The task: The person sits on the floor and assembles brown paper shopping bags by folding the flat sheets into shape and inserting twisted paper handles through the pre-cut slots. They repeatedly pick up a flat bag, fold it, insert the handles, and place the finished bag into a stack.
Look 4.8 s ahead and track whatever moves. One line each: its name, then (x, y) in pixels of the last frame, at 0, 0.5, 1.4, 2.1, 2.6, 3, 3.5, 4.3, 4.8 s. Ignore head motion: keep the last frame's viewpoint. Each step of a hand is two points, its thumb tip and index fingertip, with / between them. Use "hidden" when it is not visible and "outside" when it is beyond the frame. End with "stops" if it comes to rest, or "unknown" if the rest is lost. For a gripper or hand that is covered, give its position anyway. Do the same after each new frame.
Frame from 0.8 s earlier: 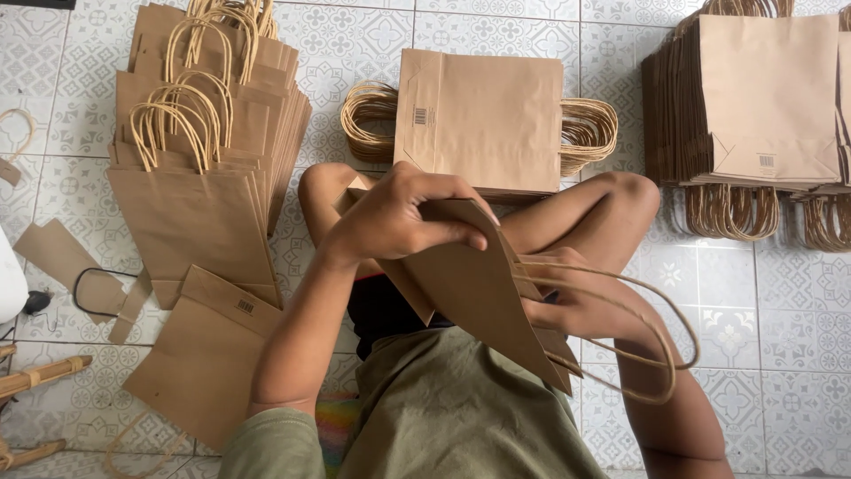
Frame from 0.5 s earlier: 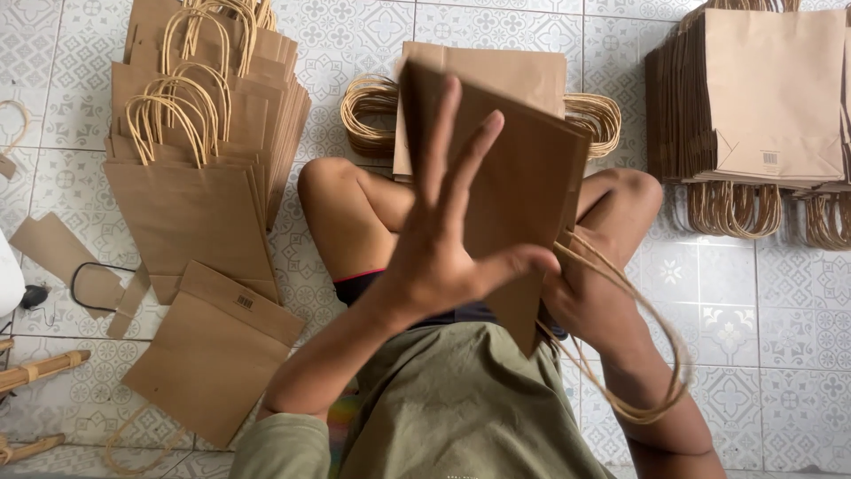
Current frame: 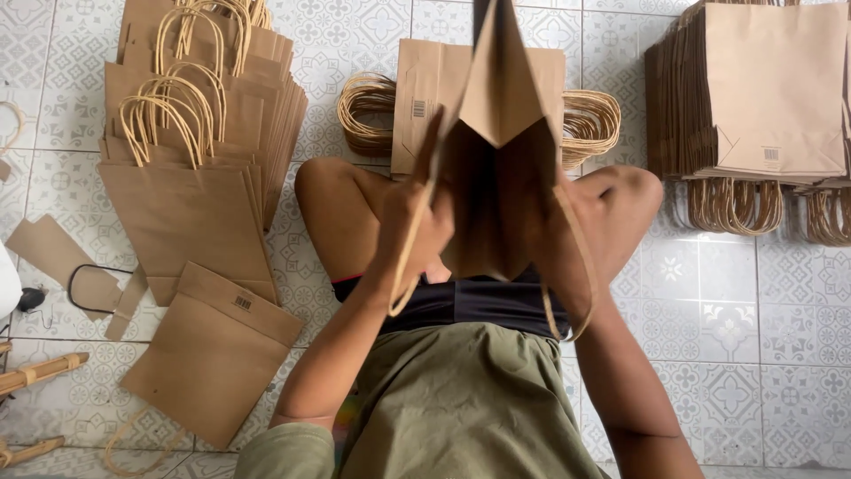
brown paper bag with handles: (497, 140) (505, 148) (519, 128) (438, 216) (471, 256) (501, 251) (480, 205) (470, 131) (470, 132)
left hand: (437, 195)/(441, 178) (399, 157)/(398, 88) (511, 181)/(515, 119) (356, 205)/(367, 213) (285, 227)/(300, 206) (303, 212)/(308, 192) (324, 183)/(335, 164) (389, 107)/(384, 79) (410, 121)/(393, 91)
right hand: (539, 174)/(551, 187) (603, 173)/(599, 127) (542, 157)/(558, 192) (575, 196)/(565, 172) (572, 252)/(568, 241) (608, 224)/(612, 210) (568, 201)/(571, 186) (543, 121)/(556, 105) (538, 125)/(556, 97)

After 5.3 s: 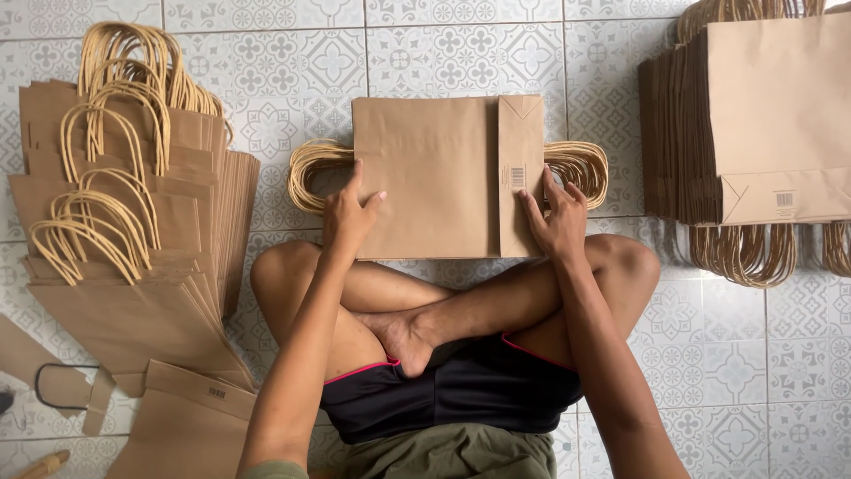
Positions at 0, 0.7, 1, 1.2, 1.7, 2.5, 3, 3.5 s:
brown paper bag with handles: (449, 177) (460, 144) stops
brown paper bag with handles: (128, 333) (128, 333) (128, 333) (128, 333) (165, 303) (113, 276) (433, 336) (500, 373)
left hand: (381, 197)/(360, 165) (333, 195)/(328, 163) (120, 313)/(113, 297) (28, 390)/(20, 378) (88, 394)/(71, 388) outside outside/(279, 457) outside
right hand: (520, 195)/(545, 166) (484, 207)/(506, 178) (326, 321)/(320, 315) (242, 369)/(241, 355) (207, 391)/(209, 367) (208, 333)/(220, 325) (535, 386)/(516, 347) outside

